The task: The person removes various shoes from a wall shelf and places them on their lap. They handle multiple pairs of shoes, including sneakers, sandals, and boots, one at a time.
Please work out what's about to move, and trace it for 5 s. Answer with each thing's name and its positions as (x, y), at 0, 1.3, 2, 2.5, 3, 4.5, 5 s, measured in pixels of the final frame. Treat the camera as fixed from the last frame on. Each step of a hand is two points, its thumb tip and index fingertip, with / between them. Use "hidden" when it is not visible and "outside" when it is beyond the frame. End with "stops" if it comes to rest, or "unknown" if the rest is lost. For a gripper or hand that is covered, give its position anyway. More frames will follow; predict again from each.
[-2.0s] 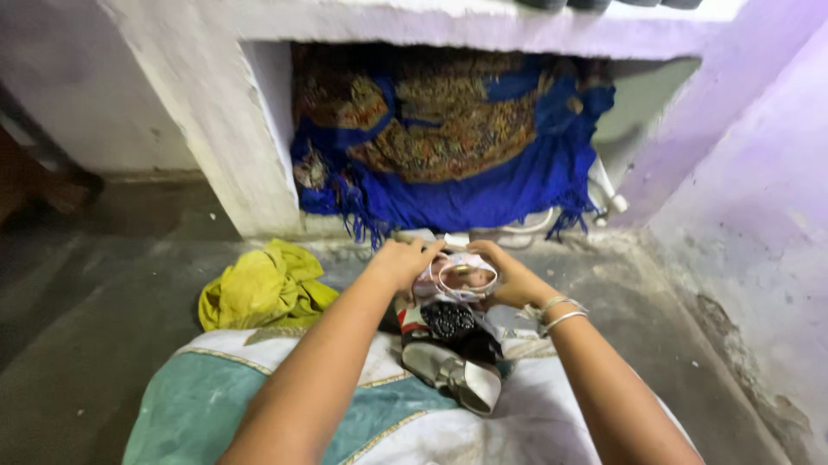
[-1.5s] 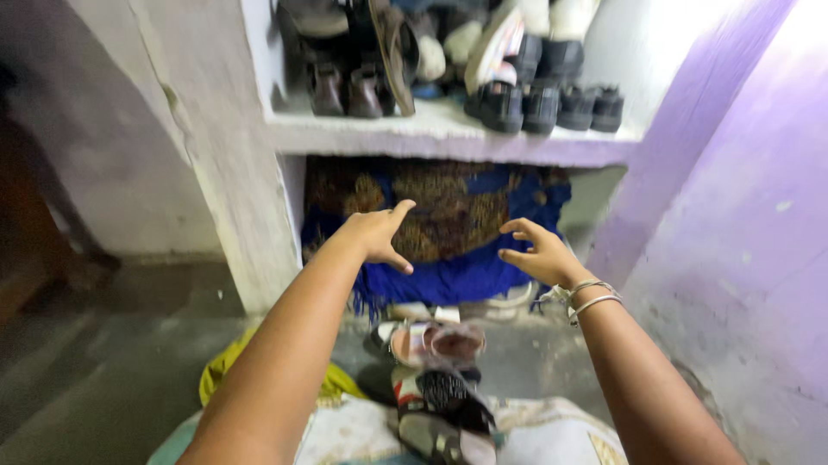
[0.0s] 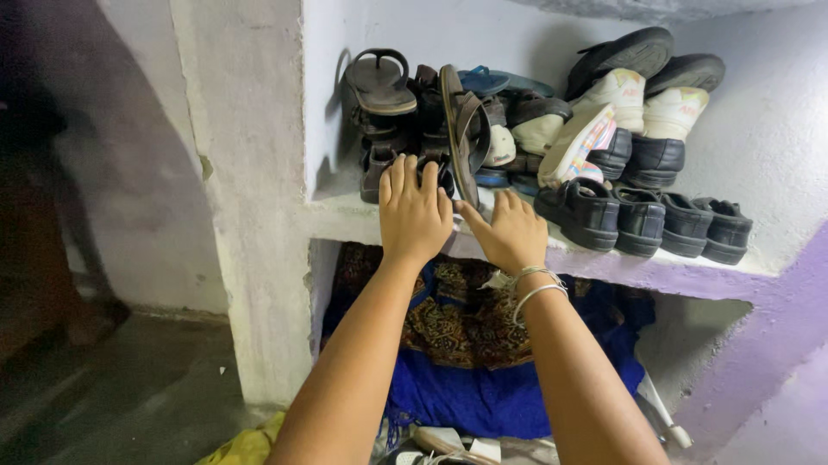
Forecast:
brown flip-flop: (463, 136) (474, 145) (477, 148) (479, 146) (487, 151) outside outside
left hand: (440, 188)/(430, 163) (446, 190)/(438, 161) (447, 190)/(439, 160) (445, 191)/(437, 159) (415, 140)/(406, 140) (421, 456)/outside (414, 455)/outside
right hand: (459, 206)/(500, 190) (460, 207)/(516, 195) (464, 199)/(511, 203) (477, 198)/(514, 207) (508, 218)/(528, 207) outside outside

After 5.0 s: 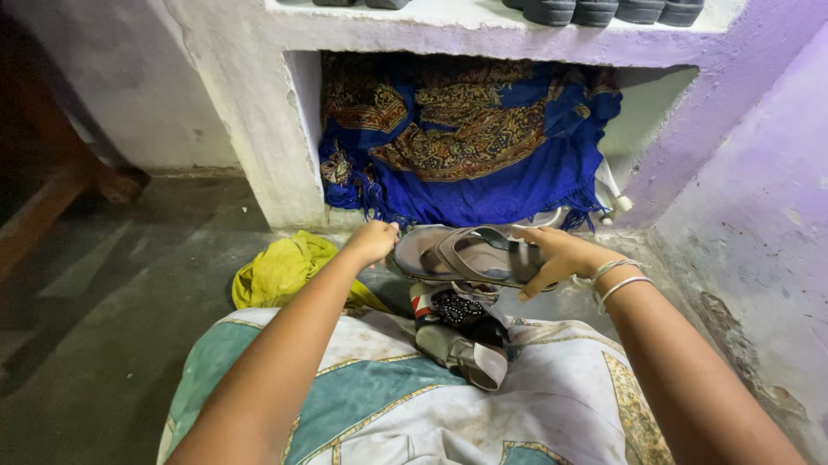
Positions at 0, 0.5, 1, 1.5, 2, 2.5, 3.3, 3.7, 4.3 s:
dark brown strapped sandal: outside outside outside outside outside outside outside (480, 148) (486, 252)
left hand: (396, 226)/(393, 243) (398, 162)/(392, 173) outside/(365, 5) outside outside outside outside (425, 136)/(425, 128) (447, 237)/(438, 226)
right hand: (527, 301)/(515, 234) (512, 224)/(521, 178) (501, 48)/outside outside outside outside outside (513, 172)/(503, 115) (512, 269)/(501, 232)

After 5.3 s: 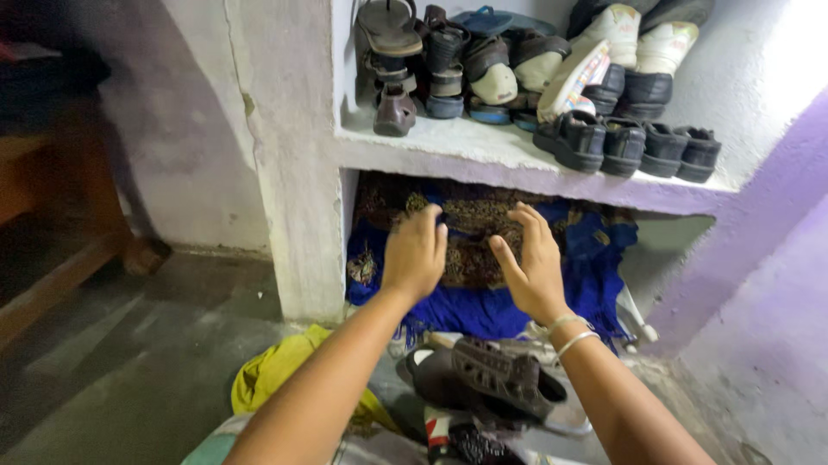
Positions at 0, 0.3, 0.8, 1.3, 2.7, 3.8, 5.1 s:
dark brown strapped sandal: (395, 111) (395, 111) (411, 106) (420, 104) (527, 293) (507, 355) hidden
left hand: (443, 227)/(437, 211) (416, 145)/(410, 130) (410, 86)/(389, 76) (416, 100)/(411, 83) (494, 321)/(492, 275) (480, 253)/(471, 231) (403, 124)/(378, 55)
right hand: (494, 239)/(514, 213) (463, 172)/(484, 145) (431, 117)/(438, 78) (418, 143)/(430, 106) (557, 307)/(568, 287) (554, 294)/(566, 265) (443, 142)/(458, 129)

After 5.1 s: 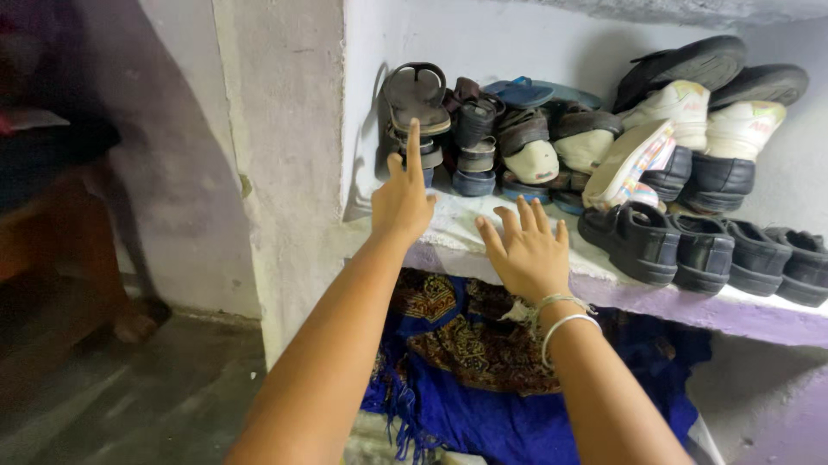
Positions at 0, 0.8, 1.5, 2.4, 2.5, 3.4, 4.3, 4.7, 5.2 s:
dark brown flip-flop: (417, 99) (401, 95) (398, 116) (406, 131) (411, 132) (491, 155) (491, 163) (548, 238) (639, 289)
left hand: (432, 202)/(407, 126) (434, 161)/(395, 129) (425, 182)/(428, 154) (437, 193)/(414, 169) (434, 188)/(419, 166) (473, 225)/(471, 171) (482, 241)/(453, 172) (475, 249)/(495, 220) (606, 233)/(597, 217)
right hand: (481, 228)/(498, 210) (485, 216)/(504, 202) (485, 217)/(506, 204) (492, 221)/(513, 211) (492, 221)/(516, 209) (492, 221)/(544, 180) (503, 215)/(521, 185) (642, 229)/(628, 242) (622, 332)/(634, 305)

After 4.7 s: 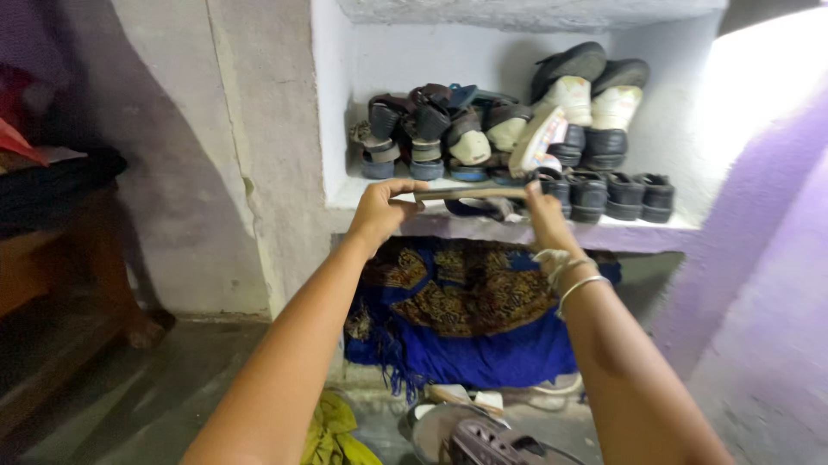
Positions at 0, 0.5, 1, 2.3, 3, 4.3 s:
dark brown flip-flop: (472, 198) (487, 190) (488, 249) (497, 458) stops
left hand: (421, 207)/(432, 187) (474, 173)/(471, 166) (421, 232)/(407, 223) (435, 316)/(448, 304) (388, 181)/(386, 148) (404, 190)/(398, 178)
right hand: (534, 184)/(536, 198) (524, 251)/(536, 237) (563, 298)/(568, 282) (563, 353)/(567, 352) (485, 195)/(492, 200) (446, 208)/(448, 198)

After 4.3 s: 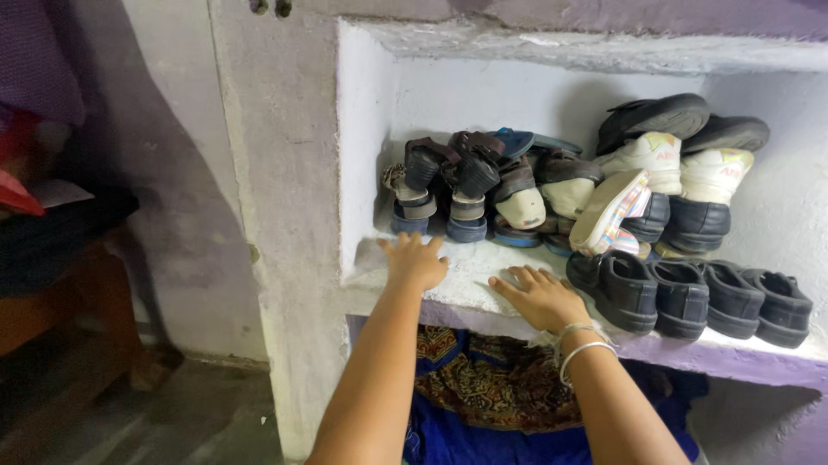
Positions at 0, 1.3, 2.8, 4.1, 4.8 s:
black school shoe: (615, 288) (645, 296) outside outside outside
black school shoe: (679, 298) (679, 298) (679, 298) (679, 298) (700, 285)
left hand: (444, 260)/(438, 242) (654, 302)/(652, 254) outside (724, 351)/(712, 280) (782, 356)/(712, 296)
right hand: (497, 291)/(498, 273) (732, 310)/(748, 295) outside (747, 364)/(783, 335) (780, 374)/(798, 336)

